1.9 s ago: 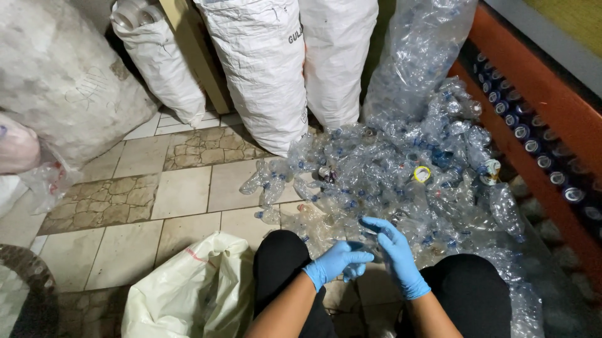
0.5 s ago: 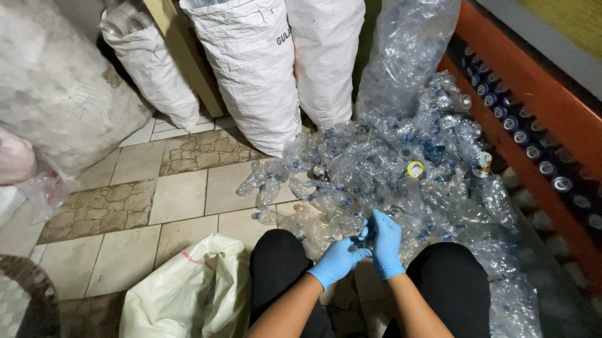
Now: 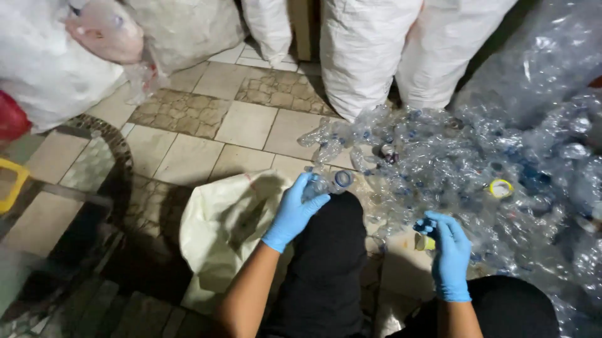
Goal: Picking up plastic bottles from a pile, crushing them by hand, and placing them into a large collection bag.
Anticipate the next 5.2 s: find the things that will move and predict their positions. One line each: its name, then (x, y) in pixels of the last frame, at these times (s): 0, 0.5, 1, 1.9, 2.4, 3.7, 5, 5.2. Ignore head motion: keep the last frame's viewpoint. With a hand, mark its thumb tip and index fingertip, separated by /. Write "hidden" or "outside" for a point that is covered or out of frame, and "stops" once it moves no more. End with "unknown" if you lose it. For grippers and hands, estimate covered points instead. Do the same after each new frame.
clear plastic bottle with blue neck: (323, 185) (233, 215) hidden hidden hidden hidden hidden hidden
clear plastic bottle with blue neck: hidden hidden hidden (462, 245) (451, 237) (419, 252) (439, 262) (434, 260)
left hand: (326, 199)/(320, 181) (221, 212)/(202, 195) (284, 184)/(276, 161) (429, 163)/(424, 151) (435, 175)/(423, 168) (414, 282)/(421, 260) (444, 284)/(436, 256) (440, 276)/(426, 256)
right hand: (439, 224)/(430, 215) (429, 215)/(421, 212) (432, 213)/(424, 212) (450, 247)/(467, 252) (449, 234)/(466, 236) (422, 248)/(428, 224) (474, 222)/(461, 228) (460, 221)/(452, 228)

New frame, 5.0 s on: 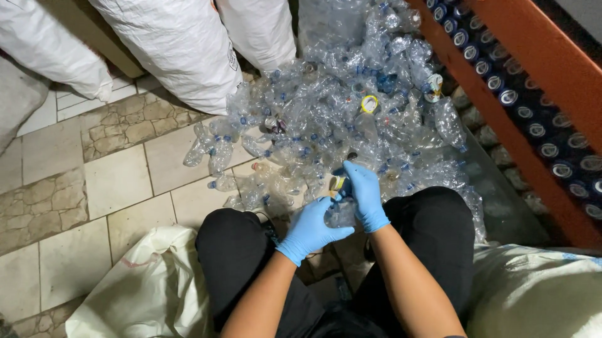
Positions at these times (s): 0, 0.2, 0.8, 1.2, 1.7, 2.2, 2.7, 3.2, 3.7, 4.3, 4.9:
clear plastic bottle with blue neck: (340, 212) (337, 212) (309, 199) (314, 192) (247, 200) (99, 294) hidden hidden hidden hidden hidden
crumpled clear plastic bottle: (349, 87) (349, 87) (349, 87) (349, 87) (349, 87) (349, 87) (349, 87) (349, 87) (349, 87) (355, 94) (305, 119)
left hand: (350, 232)/(336, 210) (346, 224)/(329, 214) (320, 212)/(309, 213) (309, 199)/(308, 174) (265, 211)/(233, 180) (117, 302)/(71, 289) (119, 296)/(79, 284) (279, 158)/(271, 140) (304, 122)/(301, 116) (300, 116)/(302, 114) (329, 144)/(297, 99)
right hand: (348, 162)/(344, 172) (340, 167)/(338, 176) (320, 192)/(321, 189) (320, 186)/(324, 184) (325, 184)/(319, 170) (310, 186)/(299, 181) (303, 188)/(295, 183) (313, 205)/(313, 203) (352, 185)/(356, 184) (369, 122)/(380, 118) (342, 132)/(340, 128)

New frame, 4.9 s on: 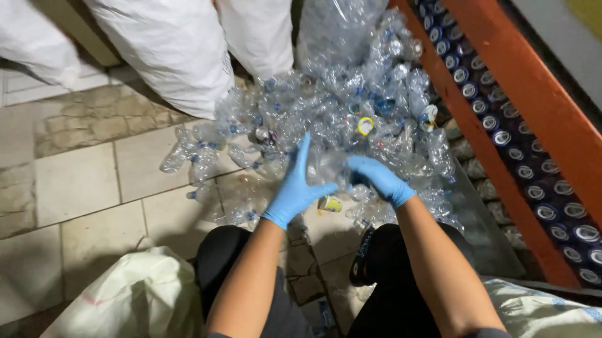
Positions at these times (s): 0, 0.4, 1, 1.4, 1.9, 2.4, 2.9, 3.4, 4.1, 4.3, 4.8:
crumpled clear plastic bottle: (329, 170) (328, 263) (311, 260) (330, 249) (310, 240) (225, 277) outside hidden hidden hidden hidden
clear plastic bottle with blue neck: hidden hidden hidden hidden hidden hidden hidden hidden (289, 208) (289, 208) (305, 200)
left hand: (341, 184)/(309, 132) (323, 222)/(314, 223) (300, 232)/(300, 237) (338, 249)/(328, 214) (309, 216)/(311, 221) (215, 268)/(213, 251) outside (119, 334)/(62, 324) (292, 166)/(278, 133) (287, 155)/(274, 128) (296, 169)/(284, 144)
right hand: (349, 165)/(346, 159) (323, 246)/(324, 231) (313, 268)/(306, 231) (325, 244)/(321, 236) (313, 241)/(315, 236) (233, 306)/(229, 244) (235, 295)/(210, 245) (292, 221)/(285, 216) (309, 253)/(320, 240) (302, 246)/(312, 233) (294, 222)/(299, 219)

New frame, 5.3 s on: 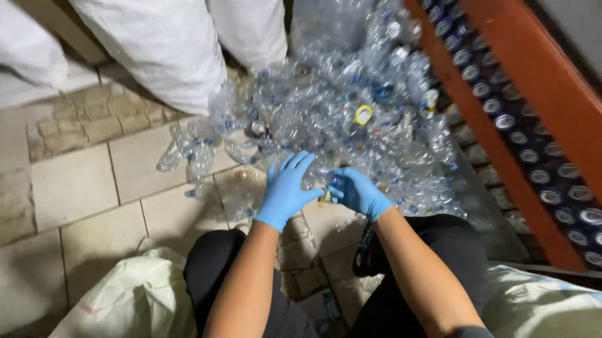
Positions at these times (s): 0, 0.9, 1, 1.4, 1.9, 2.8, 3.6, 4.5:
clear plastic bottle with blue neck: (325, 180) (330, 279) (329, 277) (340, 315) (344, 311) (332, 277) outside hidden
left hand: (320, 195)/(312, 159) (341, 281)/(341, 272) (341, 281)/(342, 274) (359, 314)/(357, 314) (357, 305)/(359, 294) (357, 277)/(347, 272) outside (274, 186)/(266, 166)
right hand: (337, 170)/(327, 172) (318, 269)/(319, 253) (316, 264)/(323, 247) (336, 258)/(318, 244) (337, 241)/(323, 260) (323, 226)/(319, 237) (338, 221)/(326, 219) (323, 213)/(327, 212)

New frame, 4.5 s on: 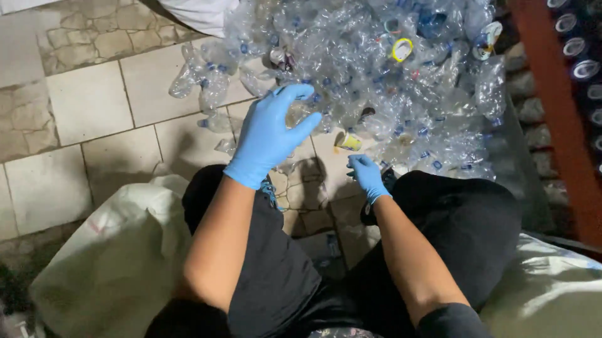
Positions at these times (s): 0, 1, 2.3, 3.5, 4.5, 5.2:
clear plastic bottle with blue neck: hidden (299, 166) (375, 233) (379, 237) (331, 208) (287, 228)
left hand: (316, 119)/(309, 93) (322, 86)/(313, 71) (376, 245)/(381, 212) (381, 246)/(385, 240) (336, 227)/(335, 215) (322, 245)/(306, 211)
right hand: (347, 159)/(350, 159) (302, 161)/(304, 163) (393, 189)/(387, 194) (406, 175)/(385, 197) (343, 176)/(345, 192) (361, 164)/(348, 160)

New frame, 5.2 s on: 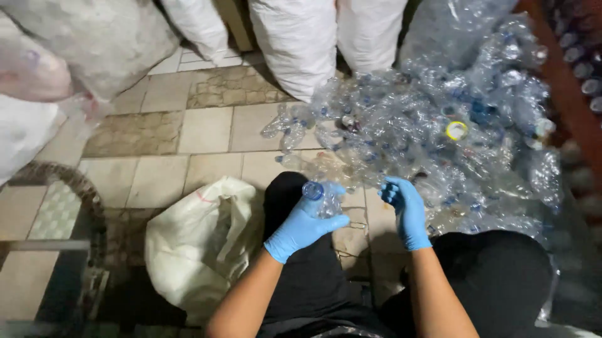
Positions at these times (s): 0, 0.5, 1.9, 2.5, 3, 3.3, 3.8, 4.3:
clear plastic bottle with blue neck: (325, 201) (195, 209) hidden hidden hidden hidden hidden hidden
clear plastic bottle with dark top: (431, 187) (431, 187) (439, 186) (430, 179) (416, 145) (406, 175) (418, 285) (401, 257)
left hand: (349, 221)/(341, 192) (220, 218)/(203, 189) (415, 126)/(414, 109) (412, 138)/(410, 127) (425, 154)/(408, 145) (406, 179)/(419, 171) (391, 266)/(430, 286) (402, 258)/(408, 249)
right hand: (397, 181)/(387, 178) (390, 184)/(381, 182) (417, 207)/(439, 212) (440, 183)/(447, 197) (434, 153)/(428, 143) (430, 183)/(431, 167) (418, 244)/(399, 225) (404, 210)/(402, 214)

